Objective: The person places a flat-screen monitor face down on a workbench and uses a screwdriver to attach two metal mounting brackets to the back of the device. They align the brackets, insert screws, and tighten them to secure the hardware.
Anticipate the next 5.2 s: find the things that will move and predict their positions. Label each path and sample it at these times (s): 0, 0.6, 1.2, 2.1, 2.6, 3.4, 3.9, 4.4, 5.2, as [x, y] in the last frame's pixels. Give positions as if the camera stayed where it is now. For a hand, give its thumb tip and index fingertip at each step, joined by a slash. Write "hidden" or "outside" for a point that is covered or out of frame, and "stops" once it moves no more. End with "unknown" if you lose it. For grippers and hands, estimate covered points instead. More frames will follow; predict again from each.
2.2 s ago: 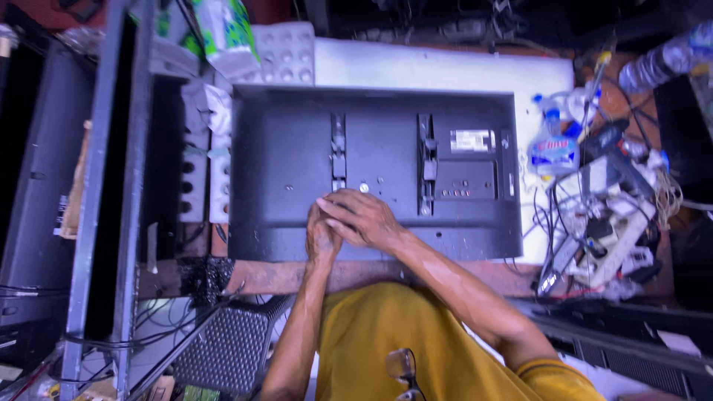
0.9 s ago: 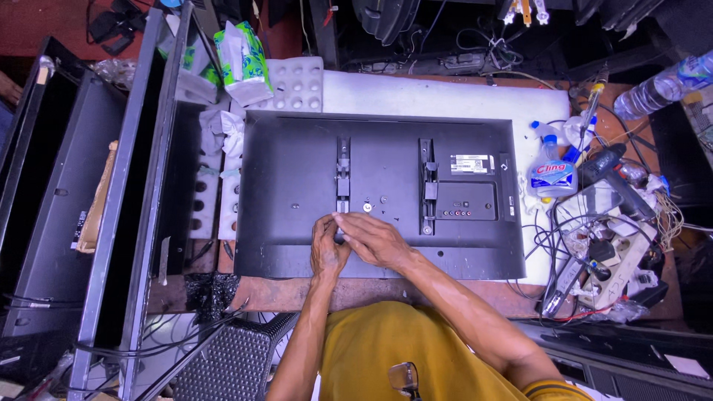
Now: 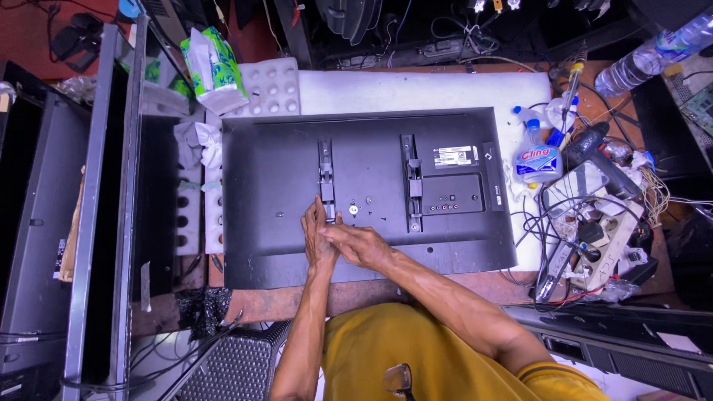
yellow and black screwdriver: hidden hidden hidden [468, 123] [464, 118] [443, 115] hidden hidden hidden
left hand: [339, 216]/[318, 195] [349, 238]/[342, 221] [354, 229]/[345, 213] [400, 156]/[401, 148] [406, 153]/[406, 152] [404, 158]/[413, 146] [409, 155]/[416, 141] [396, 167]/[401, 143] [420, 142]/[420, 138]
right hand: [333, 240]/[322, 232] [335, 257]/[315, 242] [327, 234]/[315, 224] [476, 119]/[483, 100] [467, 117]/[474, 100] [444, 115]/[444, 102] [425, 126]/[421, 108] [426, 132]/[427, 116] [430, 126]/[428, 109]

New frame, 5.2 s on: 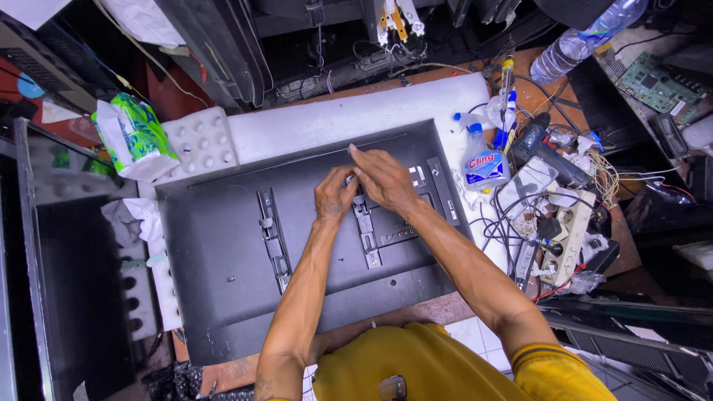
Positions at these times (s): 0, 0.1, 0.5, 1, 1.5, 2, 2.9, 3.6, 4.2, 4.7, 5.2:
yellow and black screwdriver: hidden hidden hidden hidden [362, 179] [357, 219] [280, 211] [269, 205] hidden hidden hidden
screw with silver washer: [305, 258] [305, 258] [305, 258] [305, 258] [305, 258] [306, 255] [261, 221] [257, 214] [269, 196] [268, 201] hidden
left hand: [358, 174]/[357, 171] [357, 175]/[358, 172] [356, 176]/[358, 175] [351, 179]/[353, 176] [301, 218]/[301, 204] [307, 254]/[306, 252] [260, 225]/[260, 219] [257, 218]/[255, 211] [266, 200]/[266, 197] [265, 203]/[268, 199] [257, 203]/[258, 204]
right hand: [355, 169]/[348, 153] [354, 166]/[350, 153] [353, 172]/[346, 153] [347, 173]/[337, 159] [356, 180]/[354, 161] [357, 215]/[356, 194] [287, 205]/[283, 180] [268, 204]/[257, 186] [257, 189]/[243, 178] [246, 189]/[229, 180] [232, 202]/[225, 193]

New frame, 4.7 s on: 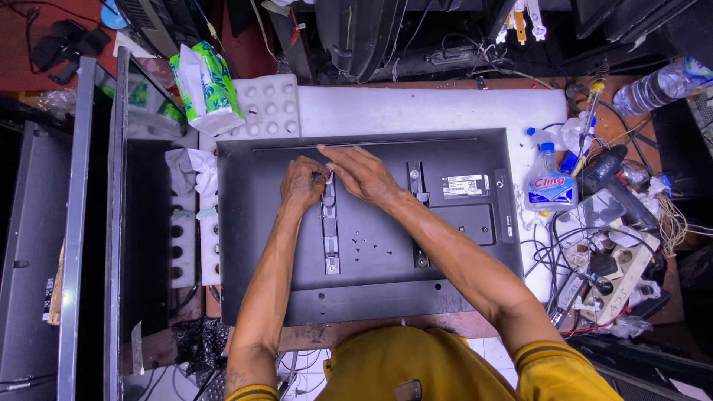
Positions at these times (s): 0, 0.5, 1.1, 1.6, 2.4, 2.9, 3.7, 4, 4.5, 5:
yellow and black screwdriver: hidden hidden hidden hidden hidden hidden [288, 231] [323, 269] [344, 283] [461, 257]
left hand: [324, 179]/[327, 176] [324, 177]/[325, 178] [325, 176]/[326, 177] [329, 169]/[331, 169] [327, 169]/[320, 167] [320, 165]/[323, 175] [295, 233]/[311, 236] [333, 273]/[344, 277] [353, 290]/[357, 290] [382, 264]/[383, 250]
right hand: [331, 162]/[319, 150] [313, 172]/[307, 161] [319, 174]/[305, 155] [321, 172]/[311, 153] [317, 172]/[303, 157] [319, 170]/[306, 153] [382, 249]/[381, 231] [373, 248]/[370, 232] [358, 278]/[350, 265] [464, 255]/[462, 250]

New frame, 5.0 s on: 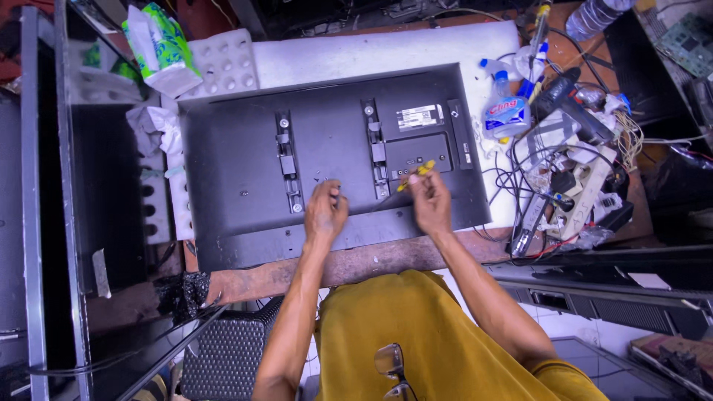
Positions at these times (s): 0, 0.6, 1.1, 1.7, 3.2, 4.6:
yellow and black screwdriver: [410, 179] [448, 176] [447, 174] [413, 176] [154, 260] hidden
small black screw: hidden [338, 187] [348, 206] [361, 206] hidden hidden
left hand: [341, 201]/[340, 187] [338, 189]/[336, 189] [348, 209]/[342, 197] [360, 214]/[360, 204] [203, 271]/[196, 252] [219, 251]/[192, 253]
right hand: [412, 177]/[410, 173] [453, 174]/[468, 155] [455, 171]/[482, 145] [421, 176]/[446, 143] [163, 262]/[143, 257] [143, 276]/[126, 270]

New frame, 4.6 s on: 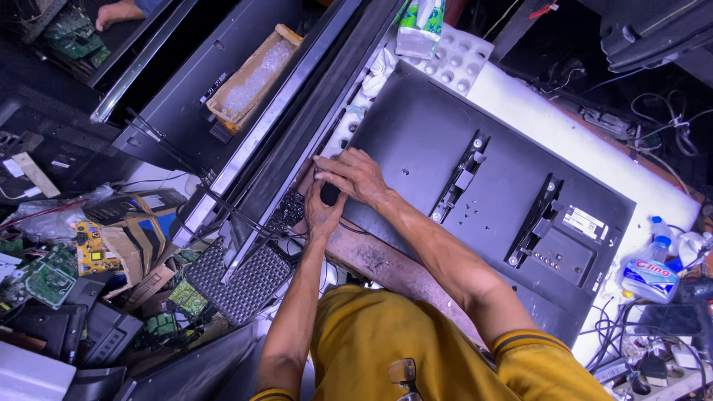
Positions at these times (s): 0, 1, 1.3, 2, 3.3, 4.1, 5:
yellow and black screwdriver: hidden hidden hidden hidden [682, 323] outside outside
small black screw: hidden hidden hidden hidden [524, 252] [606, 357] [608, 355]
left hand: [347, 193]/[325, 178] [344, 192]/[326, 177] [320, 174]/[327, 179] [378, 185]/[361, 166] [519, 251]/[525, 250] [598, 357]/[610, 352] [601, 356]/[605, 355]
right hand: [320, 175]/[315, 160] [326, 175]/[315, 158] [322, 184]/[312, 167] [382, 181]/[373, 163] [680, 324]/outside outside outside

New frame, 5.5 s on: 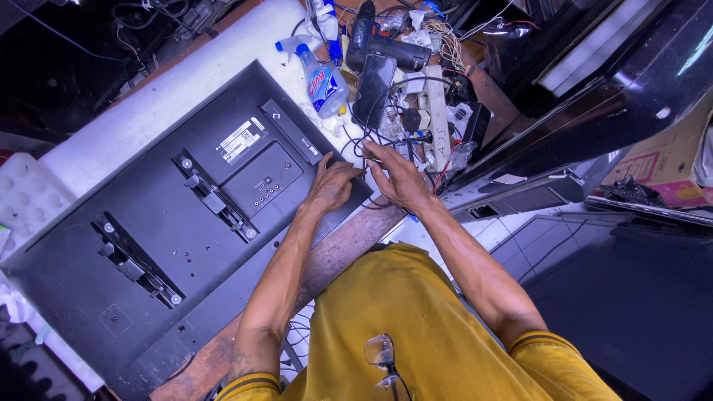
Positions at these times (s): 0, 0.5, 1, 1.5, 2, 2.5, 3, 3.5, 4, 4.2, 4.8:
left hand: [348, 182]/[361, 174] [347, 178]/[360, 171] [348, 180]/[360, 173] [352, 182]/[357, 176] [367, 182]/[361, 172] [366, 177]/[366, 171] [361, 174]/[362, 170] [362, 174]/[363, 172] [358, 176]/[357, 170] [358, 176]/[359, 171] [359, 183]/[353, 158]
right hand: [372, 162]/[362, 143] [366, 164]/[355, 149] [365, 167]/[354, 150] [349, 176]/[344, 158] [360, 180]/[353, 164] [361, 180]/[359, 160] [358, 172]/[353, 157] [353, 177]/[352, 155] [351, 175]/[344, 158] [350, 174]/[346, 153] [366, 171]/[361, 152]

